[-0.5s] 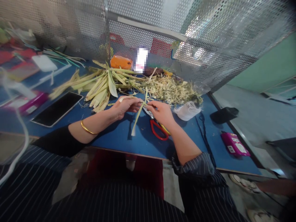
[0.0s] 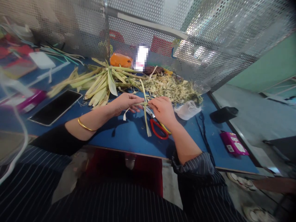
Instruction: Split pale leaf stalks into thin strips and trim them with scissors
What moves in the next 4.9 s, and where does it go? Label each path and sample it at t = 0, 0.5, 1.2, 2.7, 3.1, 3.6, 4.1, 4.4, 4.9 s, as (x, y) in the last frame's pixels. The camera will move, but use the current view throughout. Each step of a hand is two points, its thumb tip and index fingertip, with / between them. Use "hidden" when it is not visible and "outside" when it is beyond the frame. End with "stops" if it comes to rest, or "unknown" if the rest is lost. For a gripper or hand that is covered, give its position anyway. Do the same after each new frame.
pale woven leaf strips: (145, 105) (141, 102) (143, 105) (143, 109) (143, 110) (144, 112) (143, 105) (140, 104) (145, 113)
left hand: (144, 98)/(144, 103) (143, 101)/(145, 102) (145, 103)/(146, 103) (149, 108)/(144, 111) (148, 108)/(143, 112) (148, 114)/(145, 117) (145, 103)/(145, 107) (145, 102)/(143, 105) (147, 112)/(141, 120)
right hand: (150, 104)/(147, 106) (163, 96)/(163, 93) (146, 106)/(144, 109) (149, 106)/(150, 111) (148, 106)/(150, 110) (144, 107)/(144, 108) (154, 99)/(152, 103) (142, 112)/(145, 118) (150, 102)/(150, 104)

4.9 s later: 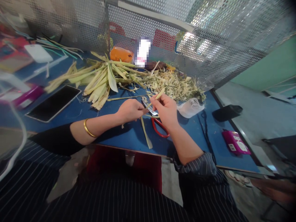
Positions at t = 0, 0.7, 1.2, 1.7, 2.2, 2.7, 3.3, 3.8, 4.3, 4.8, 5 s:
pale woven leaf strips: (146, 110) (141, 102) (137, 111) (144, 104) (140, 102) (147, 103) (144, 102) (145, 102) (146, 103) stops
left hand: (149, 110)/(142, 117) (147, 102)/(144, 105) (146, 108)/(147, 108) (145, 103)/(146, 101) (143, 101)/(143, 99) (148, 105)/(148, 106) (144, 101)/(141, 97) (143, 105)/(141, 100) (145, 105)/(142, 102) (146, 106)/(143, 102) (146, 107)/(145, 103)
right hand: (152, 99)/(151, 101) (141, 111)/(141, 111) (136, 112)/(135, 114) (148, 101)/(148, 104) (143, 109)/(138, 108) (150, 100)/(154, 106) (150, 105)/(146, 102) (156, 94)/(151, 99) (151, 106)/(151, 113) (149, 107)/(148, 113) (147, 105)/(148, 113)

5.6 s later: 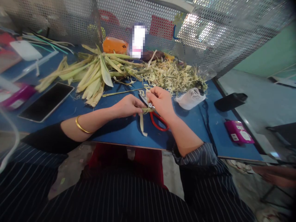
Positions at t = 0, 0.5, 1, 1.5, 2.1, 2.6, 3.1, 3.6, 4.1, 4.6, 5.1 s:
pale woven leaf strips: (145, 111) (144, 106) (142, 96) (138, 92) (137, 91) (136, 90) (139, 91) (141, 98) (143, 100) (144, 105) (146, 107)
left hand: (142, 112)/(145, 113) (147, 110)/(144, 113) (147, 100)/(141, 104) (143, 94)/(140, 97) (141, 91)/(139, 93) (138, 86)/(138, 90) (139, 91)/(139, 91) (147, 98)/(141, 102) (145, 100)/(141, 104) (147, 108)/(140, 113) (148, 110)/(141, 115)
right hand: (147, 93)/(149, 98) (149, 88)/(149, 92) (150, 87)/(151, 93) (139, 102)/(136, 99) (134, 110)/(133, 111) (138, 104)/(135, 97) (141, 98)/(144, 106) (146, 91)/(146, 95) (147, 89)/(147, 100) (142, 96)/(145, 100) (144, 93)/(147, 99)

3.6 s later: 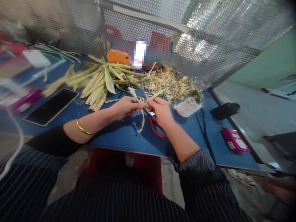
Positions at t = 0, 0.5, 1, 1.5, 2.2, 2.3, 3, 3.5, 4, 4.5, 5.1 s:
pale woven leaf strips: (142, 105) (144, 107) (145, 112) (146, 114) (146, 108) (146, 107) (142, 101) (140, 97) (141, 99) (144, 106) (144, 106)
left hand: (148, 106)/(142, 109) (146, 107)/(142, 110) (147, 115)/(141, 119) (149, 117)/(141, 121) (148, 108)/(146, 113) (149, 107)/(147, 112) (146, 101)/(144, 100) (143, 99)/(143, 99) (144, 100)/(140, 102) (148, 108)/(143, 111) (147, 109)/(141, 115)
right hand: (147, 99)/(147, 102) (147, 97)/(148, 107) (143, 103)/(146, 107) (145, 101)/(148, 107) (147, 99)/(149, 103) (149, 97)/(150, 102) (140, 105)/(142, 111) (145, 101)/(147, 100) (143, 104)/(146, 113) (146, 100)/(148, 104) (148, 98)/(149, 101)

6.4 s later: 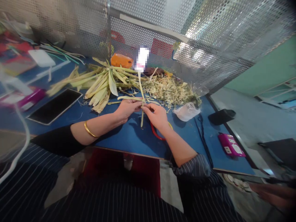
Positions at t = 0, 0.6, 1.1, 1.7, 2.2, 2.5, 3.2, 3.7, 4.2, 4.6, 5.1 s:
pale woven leaf strips: (143, 103) (145, 105) (145, 103) (146, 104) (145, 102) (146, 106) (144, 106) (143, 105) (146, 115) (144, 108) (141, 104)
left hand: (145, 102)/(145, 102) (147, 101)/(145, 105) (145, 102)/(146, 102) (146, 103)/(148, 102) (146, 101)/(149, 101) (147, 103)/(148, 107) (146, 105)/(147, 106) (145, 102)/(144, 103) (153, 119)/(147, 125) (145, 108)/(145, 112) (147, 105)/(147, 107)
right hand: (143, 107)/(145, 111) (149, 109)/(149, 113) (147, 105)/(147, 110) (149, 105)/(147, 106) (146, 106)/(146, 106) (146, 107)/(147, 115) (145, 108)/(143, 111) (145, 109)/(146, 115) (144, 108)/(146, 108) (150, 107)/(148, 108) (146, 110)/(143, 112)

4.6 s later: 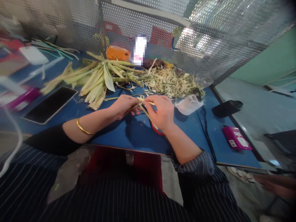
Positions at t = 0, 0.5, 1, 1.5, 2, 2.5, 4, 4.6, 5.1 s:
left hand: (143, 103)/(143, 107) (144, 100)/(144, 101) (144, 101)/(145, 99) (144, 101)/(146, 99) (141, 96)/(140, 94) (145, 102)/(144, 103) (145, 99)/(138, 95) (145, 103)/(141, 99) (146, 107)/(143, 103)
right hand: (147, 101)/(145, 102) (143, 104)/(141, 107) (133, 113)/(131, 111) (148, 99)/(148, 102) (144, 101)/(143, 102) (148, 98)/(145, 99) (150, 96)/(148, 103) (145, 101)/(148, 109) (147, 97)/(149, 101)

